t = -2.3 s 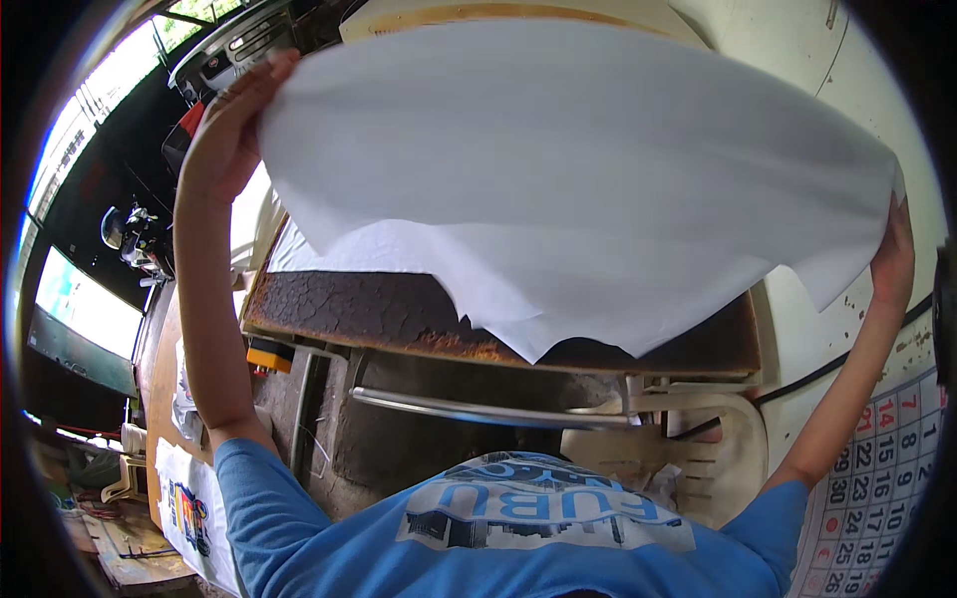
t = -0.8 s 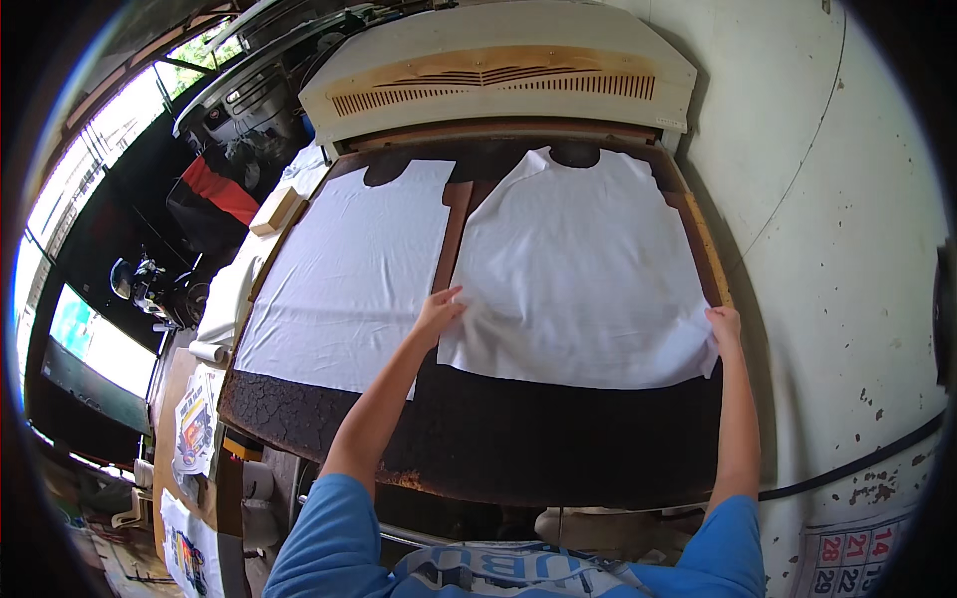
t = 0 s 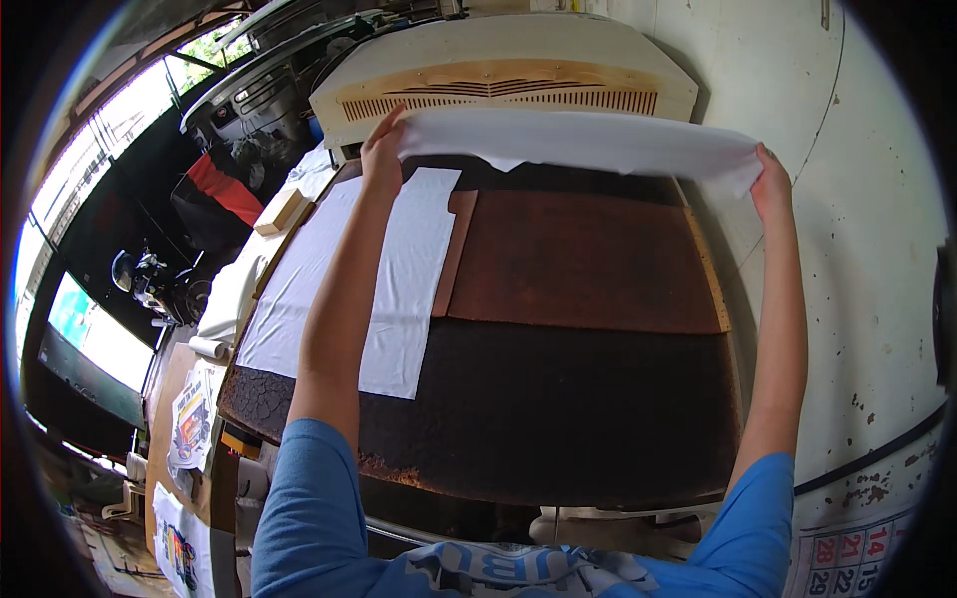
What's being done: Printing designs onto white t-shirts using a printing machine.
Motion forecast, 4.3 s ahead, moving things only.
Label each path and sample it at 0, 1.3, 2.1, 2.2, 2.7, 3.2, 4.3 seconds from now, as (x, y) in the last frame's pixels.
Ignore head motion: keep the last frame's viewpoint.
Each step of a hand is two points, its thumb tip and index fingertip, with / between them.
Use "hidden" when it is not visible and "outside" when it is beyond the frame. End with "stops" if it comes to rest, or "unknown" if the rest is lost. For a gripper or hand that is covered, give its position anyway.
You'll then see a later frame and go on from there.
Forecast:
white t-shirt panel: (576, 142) (579, 292) (562, 291) stops
printed transfer paper sheet: (191, 414) (191, 414) (191, 414) (191, 414) (194, 423) (185, 424) (313, 247)
left hand: (403, 128)/(404, 108) (455, 370)/(456, 365) (231, 403)/(230, 395) (216, 420)/(214, 416) (230, 434)/(227, 439) (201, 420)/(200, 420) (276, 291)/(279, 297)
right hand: (759, 144)/(749, 142) (720, 366)/(727, 377) (620, 332)/(621, 322) (571, 344)/(573, 333) (312, 387)/(315, 383) (248, 403)/(250, 403) (361, 283)/(378, 276)

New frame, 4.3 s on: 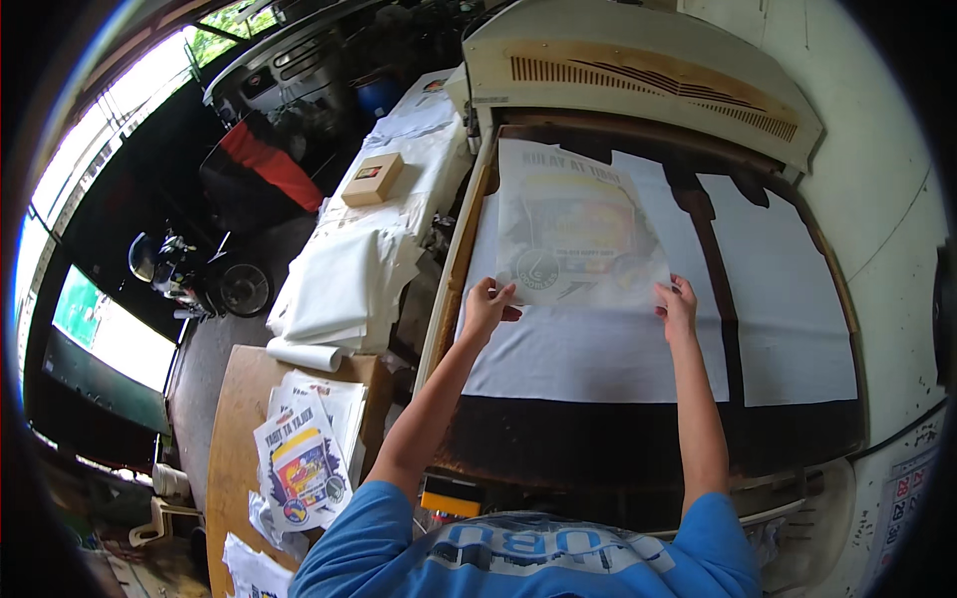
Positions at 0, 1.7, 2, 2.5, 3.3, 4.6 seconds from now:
printed transfer paper sheet: (302, 466) (302, 466) (302, 466) (298, 468) (291, 459) (833, 297)
left hand: (513, 282)/(508, 289) (527, 297)/(520, 282) (445, 327)/(436, 312) (365, 488)/(344, 484) (284, 507)/(287, 488) (786, 322)/(781, 322)
right hand: (657, 281)/(665, 274) (671, 302)/(665, 288) (678, 307)/(673, 291) (639, 402)/(635, 392) unknown

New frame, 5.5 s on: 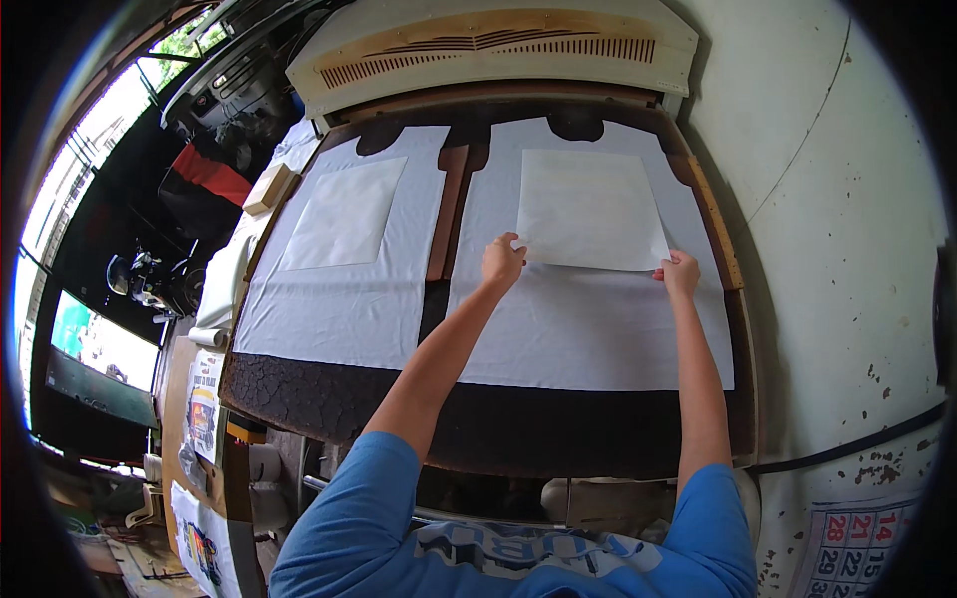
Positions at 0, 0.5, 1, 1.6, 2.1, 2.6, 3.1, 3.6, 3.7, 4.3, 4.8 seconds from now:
sliding heat press tray with metal handle: (471, 277) (471, 277) (471, 277) (471, 277) (471, 277) (471, 277) (439, 292) (420, 288) (419, 294) (423, 274) (426, 199)
left hand: (522, 250)/(516, 238) (519, 256)/(507, 247) (445, 368)/(438, 367) (474, 330)/(464, 317) (538, 288)/(527, 248) (516, 324)/(513, 288) (350, 475)/(351, 468) (363, 474)/(359, 468) (367, 470)/(362, 465) (377, 399)/(373, 395) (308, 357)/(300, 347)
right hand: (667, 261)/(667, 252) (674, 262)/(681, 256) (725, 377)/(730, 380) (709, 330)/(715, 323) (641, 275)/(651, 263) (633, 294)/(643, 276) (474, 506)/(470, 500) (489, 496)/(490, 491) (484, 492)/(489, 485) (495, 416)/(497, 413) (466, 291)/(468, 286)

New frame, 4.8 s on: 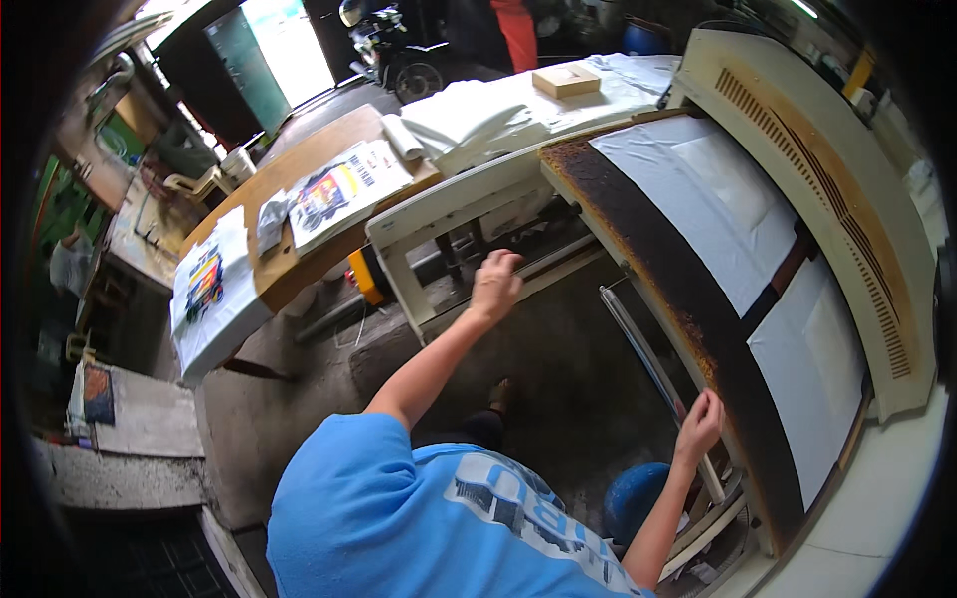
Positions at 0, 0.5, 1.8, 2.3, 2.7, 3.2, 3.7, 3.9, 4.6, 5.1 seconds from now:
sliding heat press tray with metal handle: (755, 299) (777, 253) (735, 170) (733, 163) (735, 167) (742, 180) hidden hidden hidden hidden
left hand: (516, 277)/(518, 260) (497, 275)/(494, 282) (501, 269)/(490, 293) (503, 273)/(490, 301) (497, 277)/(483, 300) (495, 277)/(482, 299) (484, 284)/(470, 302) (484, 282)/(470, 302) (503, 275)/(497, 292) (506, 260)/(498, 281)
right hand: (705, 395)/(706, 391) (714, 312)/(712, 321) (776, 234)/(777, 246) (777, 222)/(786, 233) (773, 220)/(786, 228) (771, 223)/(785, 231) (741, 232)/(753, 225) (698, 263)/(712, 252) (595, 192)/(587, 178) (552, 233)/(557, 236)

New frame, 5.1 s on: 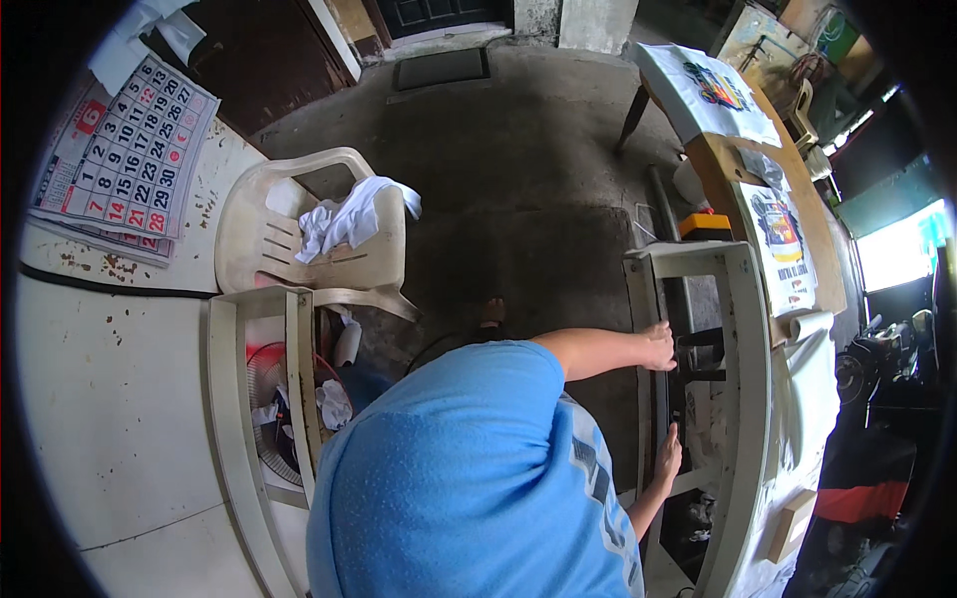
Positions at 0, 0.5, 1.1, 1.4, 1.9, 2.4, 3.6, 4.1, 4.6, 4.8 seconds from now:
crumpled white cloth: (356, 215) (356, 215) (356, 215) (356, 215) (356, 215) (354, 217) (357, 191) (274, 198) (316, 192) (328, 203)
left hand: (671, 368)/(654, 354) (582, 288)/(584, 291) (424, 231)/(422, 235) (423, 238)/(423, 244) (426, 206)/(429, 210) (408, 285)/(413, 290) (400, 156)/(403, 167) (270, 194)/(257, 199) (353, 206)/(340, 207) (425, 192)/(421, 208)
right hand: (676, 423)/(668, 433) (689, 381)/(695, 377) (578, 223)/(573, 210) (571, 176)/(564, 170) (476, 85)/(470, 87) (370, 163)/(362, 171) (315, 140)/(317, 148) (221, 125)/(212, 136) (314, 114)/(308, 124) (370, 127)/(367, 138)

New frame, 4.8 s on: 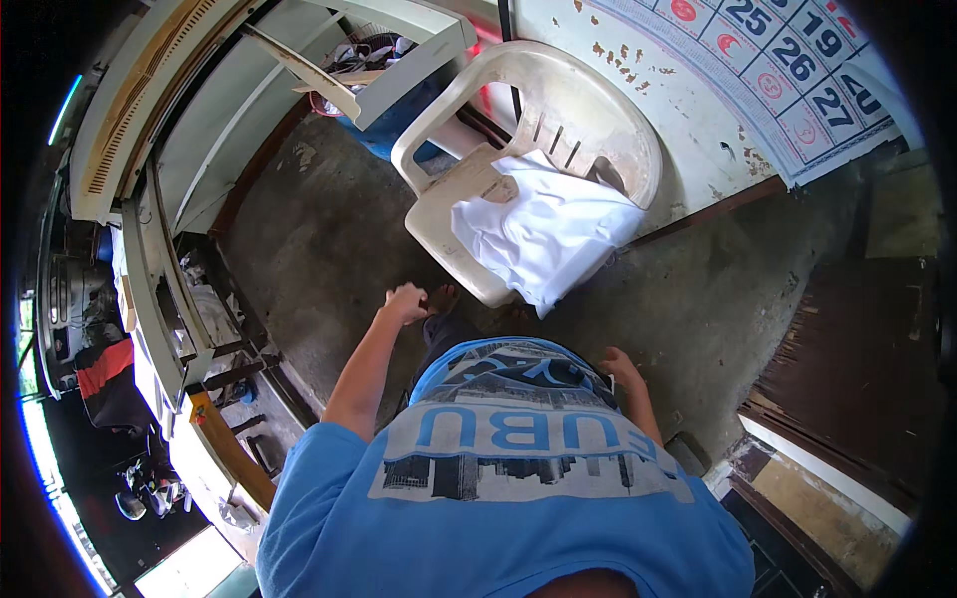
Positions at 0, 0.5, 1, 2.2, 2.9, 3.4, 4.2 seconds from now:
crumpled white cloth: (546, 232) (544, 233) (538, 236) (514, 313) stops
left hand: (423, 316)/(420, 300) (435, 345)/(433, 337) (431, 391)/(431, 387) (443, 473)/(445, 468) (468, 494)/(468, 490) (326, 512)/(323, 495) (378, 412)/(403, 405)
right hand: (600, 361)/(603, 347) (625, 242)/(626, 223) (614, 215)/(629, 192) (513, 379)/(511, 373) (474, 390)/(470, 385) (411, 311)/(417, 301) (375, 410)/(386, 430)

